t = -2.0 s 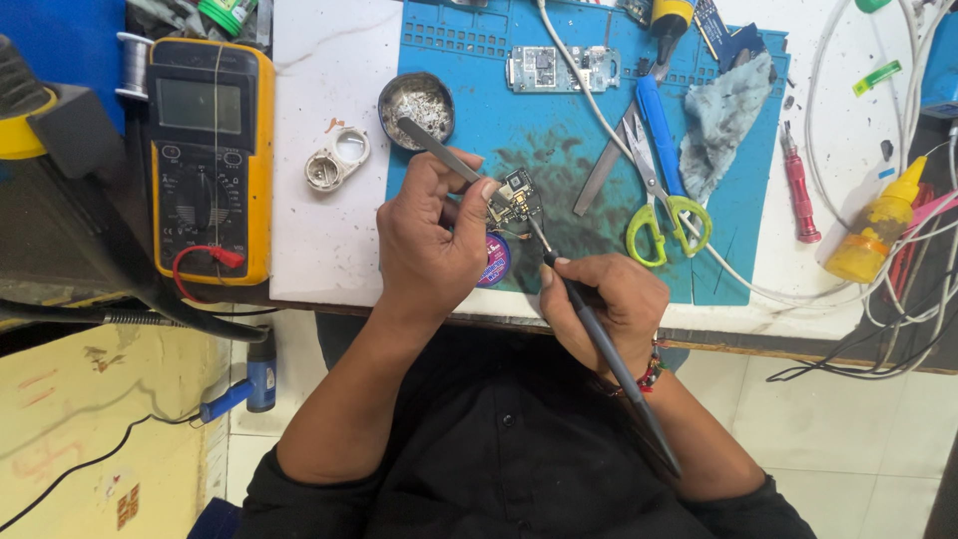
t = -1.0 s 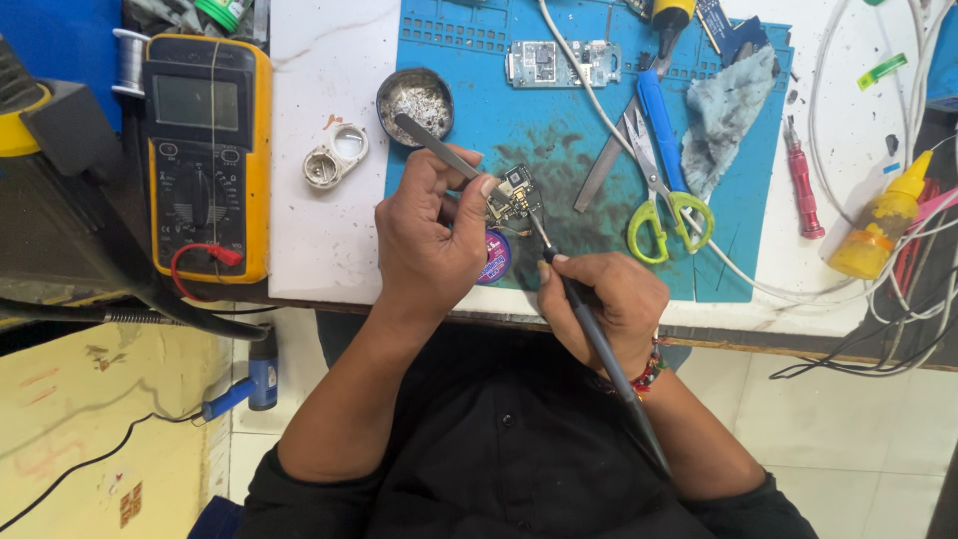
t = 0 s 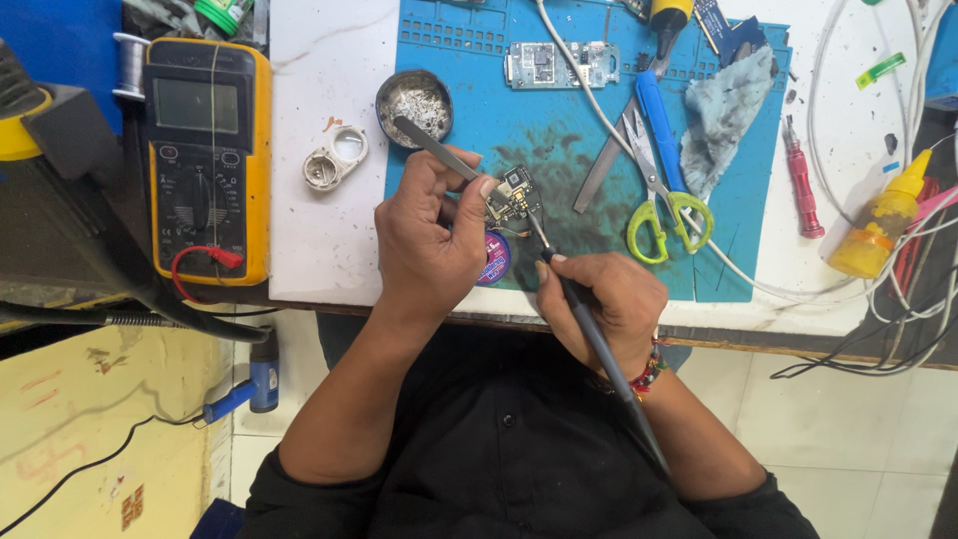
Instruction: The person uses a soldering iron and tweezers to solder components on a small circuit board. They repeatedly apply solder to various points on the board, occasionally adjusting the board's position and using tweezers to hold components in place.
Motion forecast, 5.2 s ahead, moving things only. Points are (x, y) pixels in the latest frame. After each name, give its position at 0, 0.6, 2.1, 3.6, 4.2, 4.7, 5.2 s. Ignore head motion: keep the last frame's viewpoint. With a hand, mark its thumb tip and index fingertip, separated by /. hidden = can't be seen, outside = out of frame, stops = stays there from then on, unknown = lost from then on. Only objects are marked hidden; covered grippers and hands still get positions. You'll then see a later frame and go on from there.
grey soldering iron: (588, 323) (588, 324) (614, 347) (570, 293) (565, 300) (626, 303) (614, 303)
metal tweezers: (445, 156) (445, 156) (431, 173) (400, 239) (384, 288) (430, 224) (441, 234)
small black and gold circuit board: (510, 196) (511, 195) (512, 212) (501, 216) (519, 243) stops
left hand: (488, 176)/(471, 160) (488, 178)/(471, 162) (470, 186)/(456, 161) (403, 236)/(427, 234) (428, 264)/(409, 240) (482, 216)/(472, 210) (490, 223)/(478, 220)
right hand: (544, 268)/(561, 266) (544, 271)/(561, 266) (575, 283)/(588, 279) (522, 251)/(559, 205) (525, 280)/(548, 229) (588, 264)/(584, 234) (563, 266)/(577, 259)

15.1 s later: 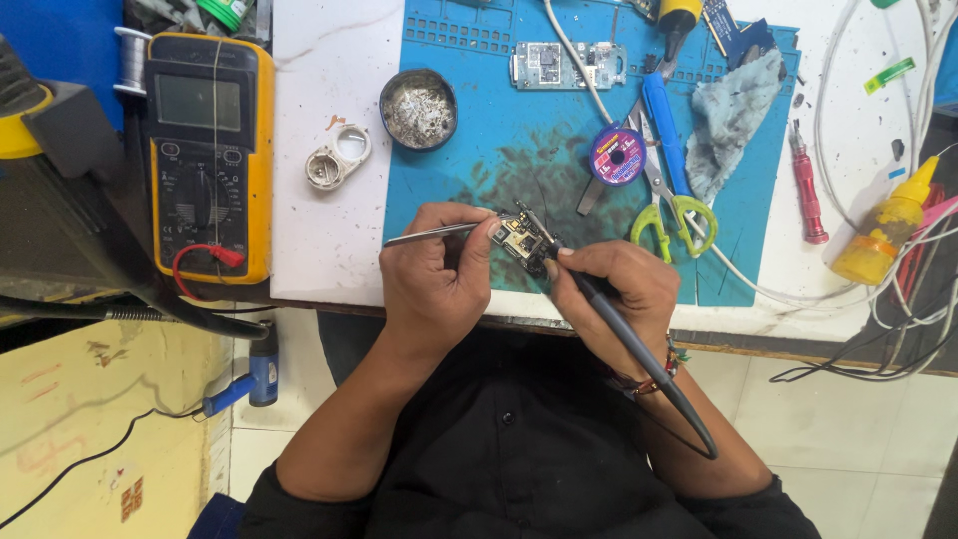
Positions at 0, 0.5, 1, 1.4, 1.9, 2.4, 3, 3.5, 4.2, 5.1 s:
grey soldering iron: (603, 307) (605, 307) (603, 307) (613, 308) (595, 319) (649, 278) (634, 246) (625, 309) (631, 314) (593, 325)
metal tweezers: (445, 229) (446, 229) (446, 229) (447, 228) (448, 225) (439, 226) (393, 183) (400, 165) stops
purple solder wire spool: (617, 156) (617, 156) (617, 156) (617, 156) (617, 156) (617, 156) (621, 160) (585, 221) (470, 238) (478, 244)
left hand: (494, 220)/(481, 215) (493, 219)/(481, 213) (491, 219)/(479, 214) (494, 217)/(482, 212) (491, 217)/(479, 211) (491, 224)/(478, 213) (421, 175)/(396, 190) (535, 278)/(518, 212) (500, 220)/(487, 211) (506, 218)/(499, 208)
right hand: (555, 268)/(566, 256) (556, 265)/(568, 255) (553, 267)/(566, 258) (562, 255)/(577, 249) (559, 270)/(561, 255) (615, 214)/(639, 188) (621, 189)/(641, 169) (588, 258)/(623, 262) (595, 262)/(601, 223) (547, 279)/(568, 269)

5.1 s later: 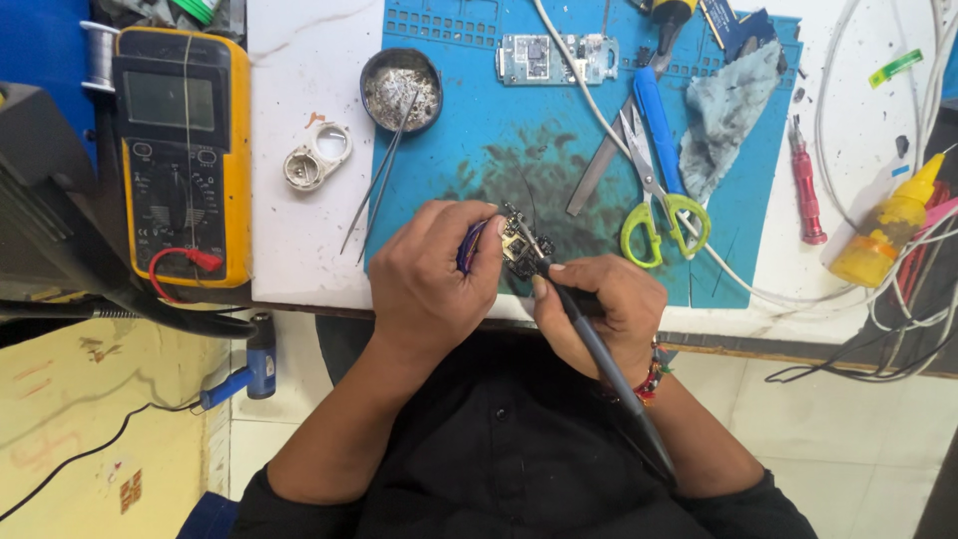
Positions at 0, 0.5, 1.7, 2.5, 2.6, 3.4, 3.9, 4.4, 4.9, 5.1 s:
purple solder wire spool: (470, 246) (474, 242) (485, 241) (482, 230) stops
left hand: (497, 221)/(489, 211) (498, 220)/(493, 207) (525, 259)/(487, 180) (504, 257)/(496, 251) stops

